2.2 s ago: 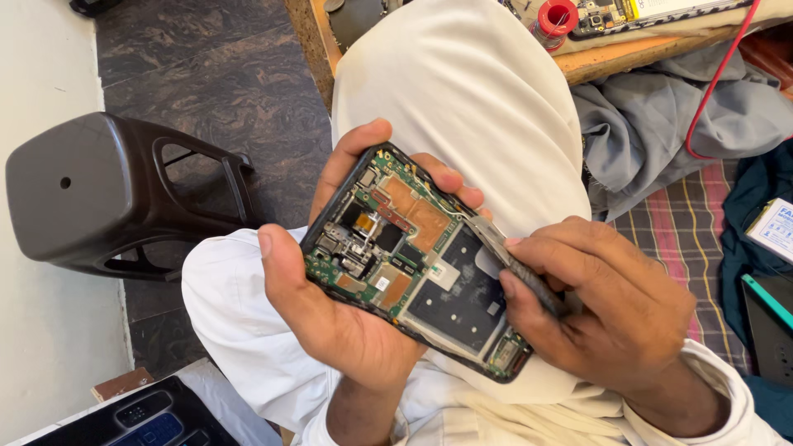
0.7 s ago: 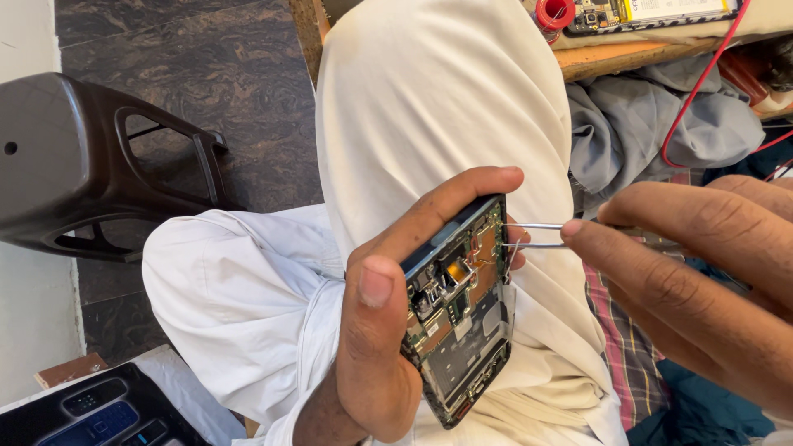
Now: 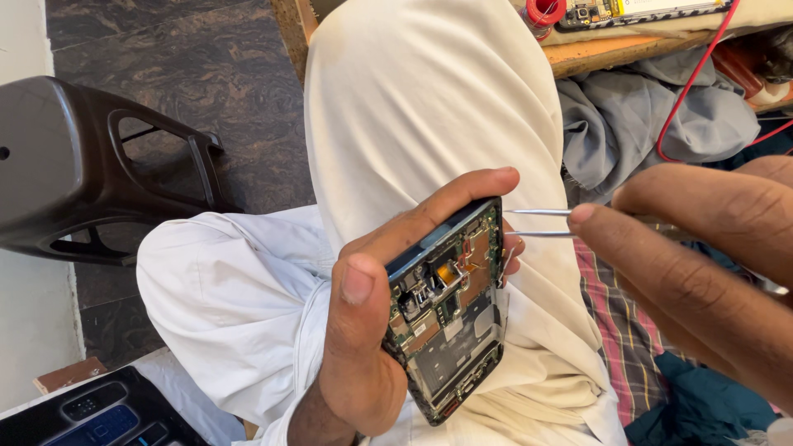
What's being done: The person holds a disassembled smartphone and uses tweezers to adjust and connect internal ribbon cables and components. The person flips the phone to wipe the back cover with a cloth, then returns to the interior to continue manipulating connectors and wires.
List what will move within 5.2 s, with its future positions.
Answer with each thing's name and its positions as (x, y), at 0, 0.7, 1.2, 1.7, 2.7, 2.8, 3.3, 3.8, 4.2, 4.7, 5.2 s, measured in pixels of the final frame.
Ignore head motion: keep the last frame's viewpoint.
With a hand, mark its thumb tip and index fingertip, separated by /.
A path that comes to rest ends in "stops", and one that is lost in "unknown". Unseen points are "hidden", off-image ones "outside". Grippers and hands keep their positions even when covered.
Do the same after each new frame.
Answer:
disassembled smartphone: (446, 304) (451, 304) (451, 305) (439, 313) (457, 304) (464, 303) (477, 297) (464, 302) (461, 300) (471, 294) (451, 303)
metal tweezers: (613, 223) (616, 227) (585, 212) (573, 210) (595, 254) (596, 248) (538, 249) (548, 243) (548, 246) (531, 246) (550, 234)
left hand: (338, 259)/(493, 188) (357, 260)/(491, 196) (353, 249)/(500, 222) (338, 194)/(499, 195) (332, 198)/(475, 163) (343, 213)/(481, 162) (378, 255)/(484, 164) (357, 242)/(490, 166) (349, 193)/(486, 167) (388, 226)/(491, 165) (339, 175)/(486, 167)
right hand: (636, 299)/(586, 225) (640, 283)/(578, 221) (623, 229)/(579, 210) (617, 218)/(575, 201) (619, 339)/(572, 253) (622, 341)/(577, 252) (628, 331)/(578, 255) (621, 261)/(585, 229) (600, 295)/(537, 216) (617, 309)/(560, 243) (591, 244)/(560, 223)

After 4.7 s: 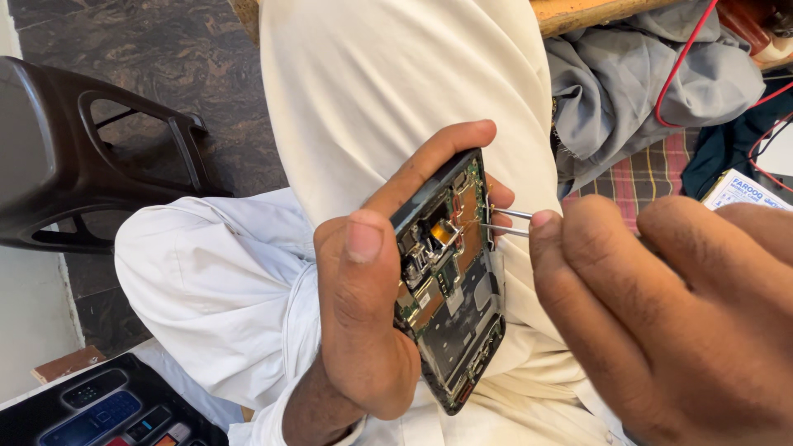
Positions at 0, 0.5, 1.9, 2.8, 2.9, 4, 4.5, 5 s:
disassembled smartphone: (451, 279) (432, 288) (446, 248) (458, 262) (460, 260) (463, 273) (458, 275) (442, 267)
metal tweezers: (520, 223) (541, 210) (554, 315) (558, 292) (558, 291) (559, 301) (548, 304) (578, 319)
left hand: (349, 210)/(475, 138) (296, 154)/(470, 140) (258, 223)/(438, 134) (292, 219)/(488, 123) (293, 225)/(490, 129) (315, 184)/(502, 127) (313, 175)/(496, 136) (258, 155)/(415, 116)
right hand: (610, 285)/(550, 219) (583, 218)/(550, 198) (521, 319)/(512, 271) (506, 282)/(482, 226) (508, 281)/(484, 231) (497, 278)/(489, 229) (486, 284)/(476, 225) (572, 305)/(596, 248)

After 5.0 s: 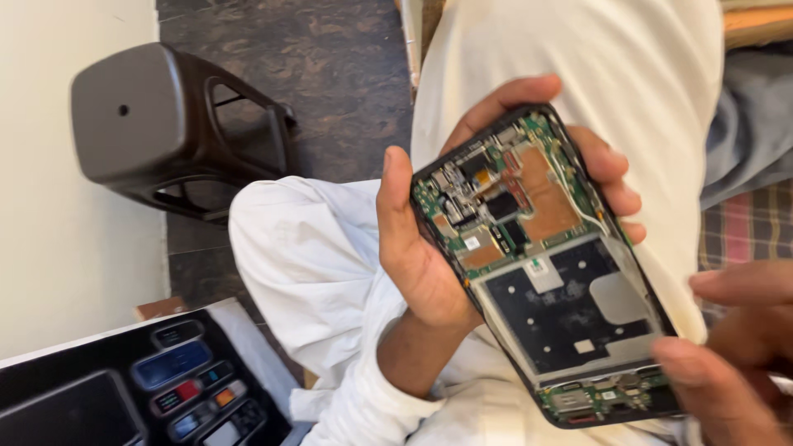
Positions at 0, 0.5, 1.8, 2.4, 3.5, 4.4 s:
disassembled smartphone: (543, 270) (516, 274) (583, 249) (592, 244) (590, 239) (596, 245)
metal tweezers: (679, 349) (714, 371) (703, 239) (753, 218) (732, 207) (763, 193)
left hand: (383, 144)/(536, 122) (375, 131)/(521, 96) (586, 209)/(590, 186) (587, 200)/(599, 177) (562, 195)/(578, 140) (569, 214)/(595, 145)
right hand: (658, 338)/(695, 282) (591, 357)/(605, 246) (614, 218)/(588, 193) (690, 211)/(620, 181) (667, 175)/(603, 186) (723, 179)/(626, 188)

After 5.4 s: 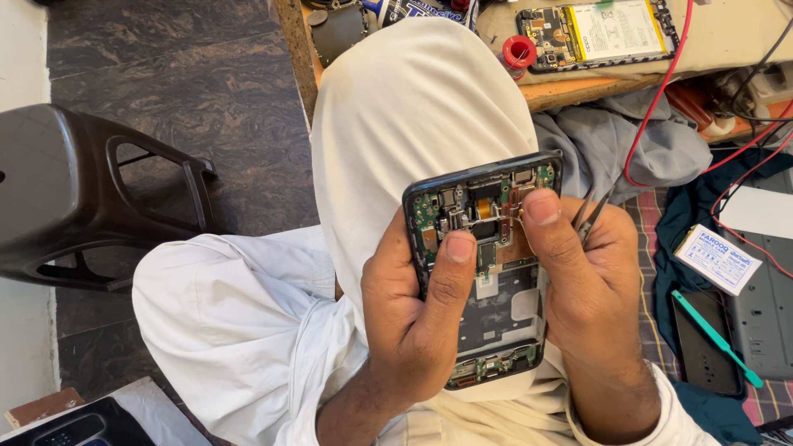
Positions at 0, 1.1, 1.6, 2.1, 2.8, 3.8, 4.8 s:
disassembled smartphone: (484, 270) (484, 271) (485, 271) (488, 272) (501, 259) stops
metal tweezers: (587, 221) (587, 228) (587, 229) (593, 229) (604, 218) (614, 219) (614, 222)
left hand: (460, 239)/(484, 209) (462, 242)/(451, 172) (461, 246)/(438, 161) (458, 257)/(439, 159) (459, 267)/(443, 180) (455, 281)/(453, 178) (449, 273)/(448, 174)
right hand: (549, 209)/(502, 233) (530, 220)/(495, 215) (532, 219)/(494, 211) (536, 224)/(498, 210) (557, 200)/(511, 200) (557, 216)/(519, 204) (554, 232)/(514, 201)

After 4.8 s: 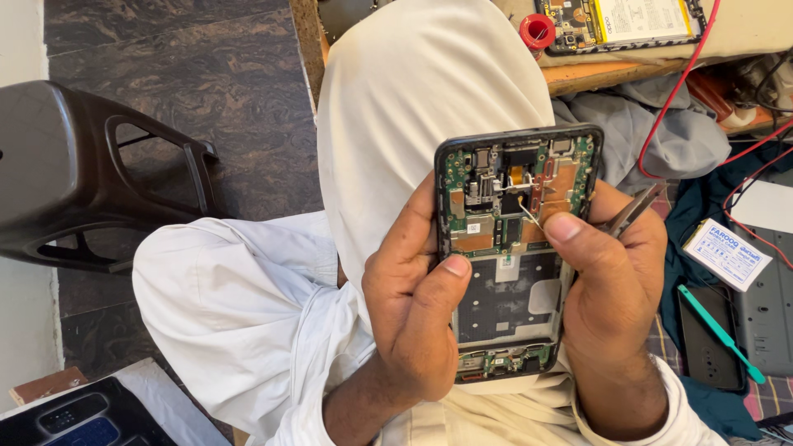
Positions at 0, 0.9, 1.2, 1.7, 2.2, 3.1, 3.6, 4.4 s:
disassembled smartphone: (511, 255) (501, 252) (502, 253) (500, 252) (499, 252) (471, 224) (493, 219) (529, 237)
left hand: (456, 263)/(456, 160) (446, 261)/(441, 161) (445, 263)/(440, 163) (445, 262)/(437, 163) (446, 260)/(437, 163) (393, 238)/(403, 130) (383, 208)/(363, 100) (346, 178)/(465, 93)
right hand: (565, 223)/(524, 191) (559, 233)/(514, 184) (562, 229)/(515, 189) (564, 226)/(513, 183) (566, 214)/(514, 179) (582, 262)/(500, 238) (603, 272)/(541, 207) (538, 342)/(555, 184)

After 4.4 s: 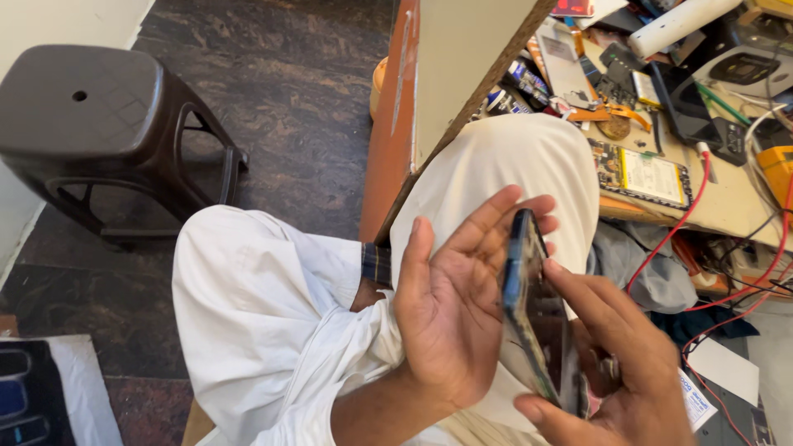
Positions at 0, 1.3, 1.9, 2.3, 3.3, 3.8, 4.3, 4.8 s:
disassembled smartphone: (535, 316) (498, 315) (481, 312) (488, 312) (509, 312) (510, 311) (505, 310) (488, 308)
metal tweezers: hidden (592, 403) (628, 401) (667, 378) (674, 263) (552, 284) (533, 283) (553, 296)
left hand: (417, 217)/(523, 187) (402, 224)/(500, 236) (386, 226)/(483, 237) (389, 228)/(487, 238) (415, 198)/(504, 208) (416, 199)/(499, 207) (414, 201)/(496, 209) (401, 202)/(487, 210)
right hand: (523, 412)/(565, 279) (565, 419)/(569, 397) (582, 393)/(578, 340) (672, 387)/(657, 349) (654, 292)/(658, 270) (613, 319)/(631, 298) (575, 311)/(599, 299) (590, 319)/(622, 320)

